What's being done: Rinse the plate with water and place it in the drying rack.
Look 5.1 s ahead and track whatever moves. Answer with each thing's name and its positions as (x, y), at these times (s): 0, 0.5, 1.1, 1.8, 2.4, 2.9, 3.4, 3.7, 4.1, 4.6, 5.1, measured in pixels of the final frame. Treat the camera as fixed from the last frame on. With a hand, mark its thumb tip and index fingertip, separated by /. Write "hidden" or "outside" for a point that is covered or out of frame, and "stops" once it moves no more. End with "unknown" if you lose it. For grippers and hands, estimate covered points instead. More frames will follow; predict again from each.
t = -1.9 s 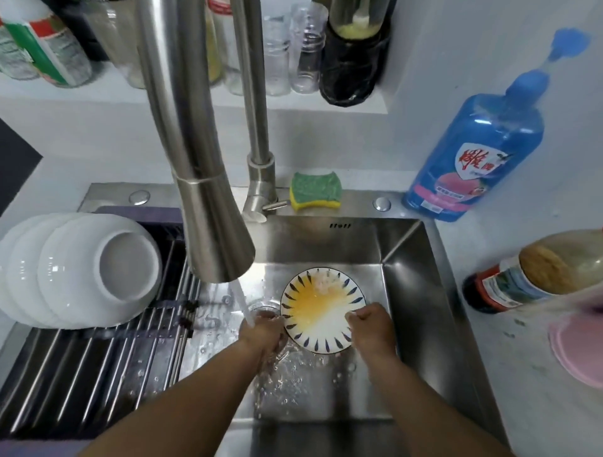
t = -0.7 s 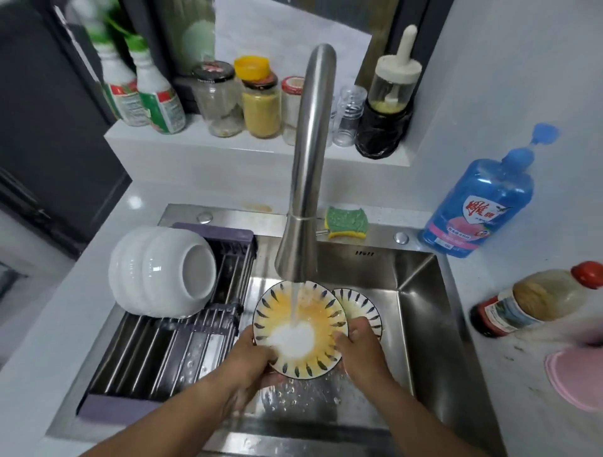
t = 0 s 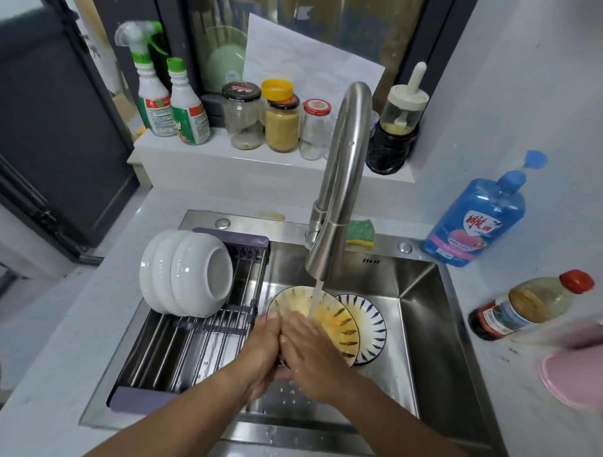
white plate with blue petal rim: (313, 328) (323, 320) (306, 328) (311, 326) (300, 312) (300, 322) (293, 305) (280, 289) (296, 307) (309, 312) (309, 304)
left hand: (274, 309)/(293, 318) (285, 290)/(306, 303) (279, 287)/(291, 316) (303, 327)/(302, 305) (289, 323)/(288, 299) (289, 278)/(306, 297) (278, 282)/(297, 287) (277, 277)/(289, 285) (272, 296)/(289, 297) (308, 273)/(316, 285) (281, 266)/(318, 293)
right hand: (282, 336)/(273, 310) (296, 312)/(290, 296) (341, 348)/(333, 350) (329, 271)/(328, 283) (329, 273)/(323, 286) (312, 284)/(311, 286) (324, 294)/(328, 294) (300, 274)/(312, 283) (324, 264)/(323, 289) (303, 294)/(306, 308) (293, 320)/(298, 316)

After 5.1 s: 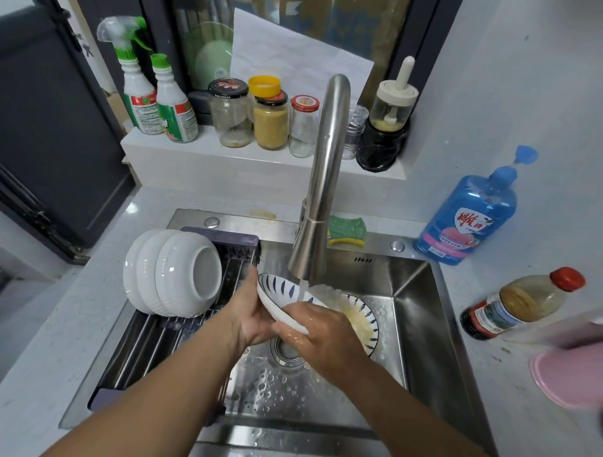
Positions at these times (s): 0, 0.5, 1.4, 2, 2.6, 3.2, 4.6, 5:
white plate with blue petal rim: (294, 304) (306, 319) (291, 293) (290, 306) (281, 310) (288, 319) (231, 287) (203, 270)
left hand: (267, 265)/(305, 293) (262, 285)/(296, 299) (265, 295)/(270, 291) (270, 342)/(278, 313) (258, 348)/(263, 314) (249, 289)/(274, 311) (228, 277)/(221, 258) (206, 253)/(197, 220)
right hand: (276, 321)/(282, 316) (294, 310)/(306, 286) (324, 295)/(334, 286) (324, 305)/(318, 311) (315, 293)/(311, 303) (271, 331)/(259, 320) (249, 303)/(237, 312) (210, 290)/(199, 310)

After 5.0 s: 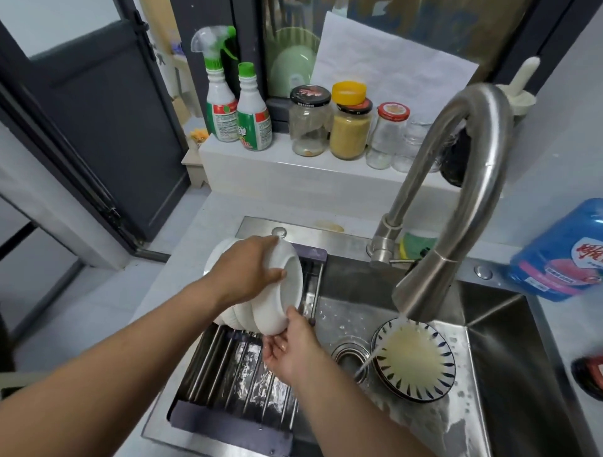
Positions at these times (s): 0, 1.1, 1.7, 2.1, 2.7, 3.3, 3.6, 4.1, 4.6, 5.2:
white plate with blue petal rim: (413, 357) (413, 357) (413, 357) (413, 357) (409, 357) (408, 360) (410, 363) (374, 362) (374, 346) (382, 359)
left hand: (286, 271)/(275, 234) (286, 278)/(282, 252) (342, 291)/(353, 297) (365, 360)/(376, 355) (379, 355)/(378, 350) (376, 365)/(379, 349) (376, 370)/(376, 356) (351, 379)/(356, 370) (343, 339)/(358, 345) (368, 359)/(358, 341)
right hand: (284, 307)/(270, 327) (293, 316)/(282, 324) (347, 300)/(328, 300) (403, 358)/(394, 360) (432, 359)/(441, 357) (456, 369)/(456, 358) (459, 368)/(462, 366) (425, 374)/(418, 364) (371, 389)/(369, 377) (394, 332)/(399, 336)

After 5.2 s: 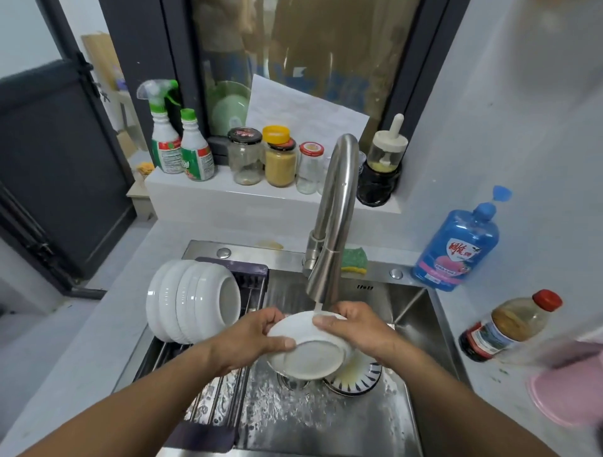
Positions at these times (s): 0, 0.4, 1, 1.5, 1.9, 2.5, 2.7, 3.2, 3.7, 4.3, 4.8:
white plate with blue petal rim: (309, 346) (298, 345) (277, 321) (294, 336) (292, 341) (297, 328) (292, 325) (303, 307) (324, 339) (297, 316) (298, 324)
left hand: (294, 344)/(288, 333) (301, 336)/(293, 326) (273, 310)/(283, 316) (282, 318)/(283, 311) (285, 322)/(283, 316) (284, 309)/(283, 307) (261, 304)/(268, 302) (282, 264)/(315, 294) (284, 311)/(313, 324) (271, 314)/(278, 315) (316, 366)/(312, 348)
right hand: (313, 319)/(321, 324) (293, 279)/(294, 295) (289, 306)/(284, 309) (313, 304)/(310, 308) (291, 274)/(297, 295) (325, 296)/(319, 308) (318, 297)/(316, 314) (293, 312)/(303, 317) (307, 327)/(312, 310) (328, 323)/(330, 327) (323, 342)/(323, 340)

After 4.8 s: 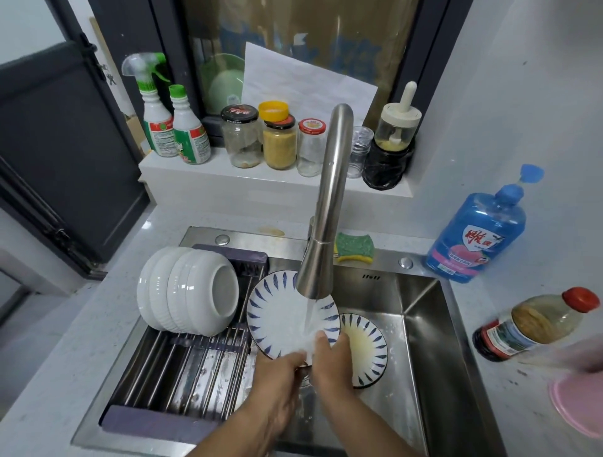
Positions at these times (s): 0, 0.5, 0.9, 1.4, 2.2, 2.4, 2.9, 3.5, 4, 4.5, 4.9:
white plate with blue petal rim: (293, 318) (295, 310) (295, 317) (295, 311) (287, 332) (286, 337) (255, 307) (222, 289) (217, 295) stops
left hand: (310, 363)/(308, 342) (282, 326)/(278, 309) (281, 331)/(281, 313) (256, 283)/(289, 309) (247, 308)/(273, 334) (260, 320)/(271, 318) (247, 281)/(244, 289) (222, 258)/(216, 245) (228, 274)/(225, 251) (230, 277)/(231, 253) (267, 286)/(272, 295)
right hand: (320, 336)/(321, 333) (328, 308)/(323, 312) (331, 309)/(337, 307) (267, 334)/(253, 311) (326, 286)/(318, 306) (327, 297)/(317, 308) (268, 318)/(252, 328) (226, 299)/(215, 316) (221, 307)/(211, 322) (243, 301)/(228, 308) (291, 297)/(286, 298)

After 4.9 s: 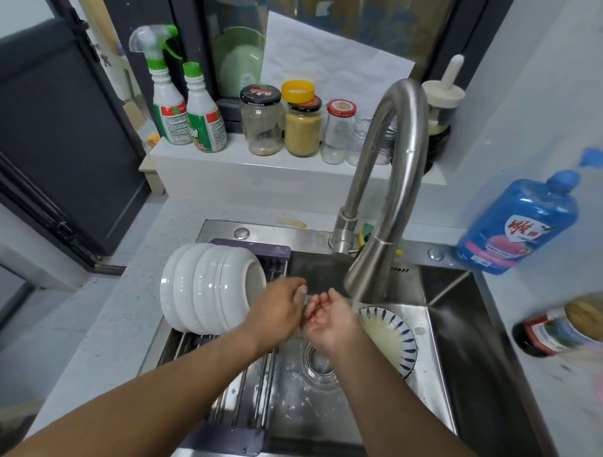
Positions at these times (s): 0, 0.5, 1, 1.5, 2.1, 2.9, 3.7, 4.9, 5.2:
white plate with blue petal rim: (380, 343) (380, 343) (380, 344) (376, 345) (368, 341) (340, 334) (344, 335) (321, 309) (331, 337)
left hand: (302, 285)/(305, 294) (334, 325)/(351, 331) (352, 351)/(353, 353) (356, 353)/(345, 344) (340, 357)/(338, 349) (311, 330)/(328, 334) (330, 329)/(328, 322) (309, 301)/(313, 298) (321, 326)/(321, 309)
right hand: (324, 294)/(322, 297) (352, 334)/(345, 335) (388, 353)/(396, 359) (409, 349)/(420, 344) (410, 337)/(413, 336) (363, 327)/(362, 346) (349, 313)/(355, 303) (349, 294)/(347, 298) (345, 293)/(344, 299)

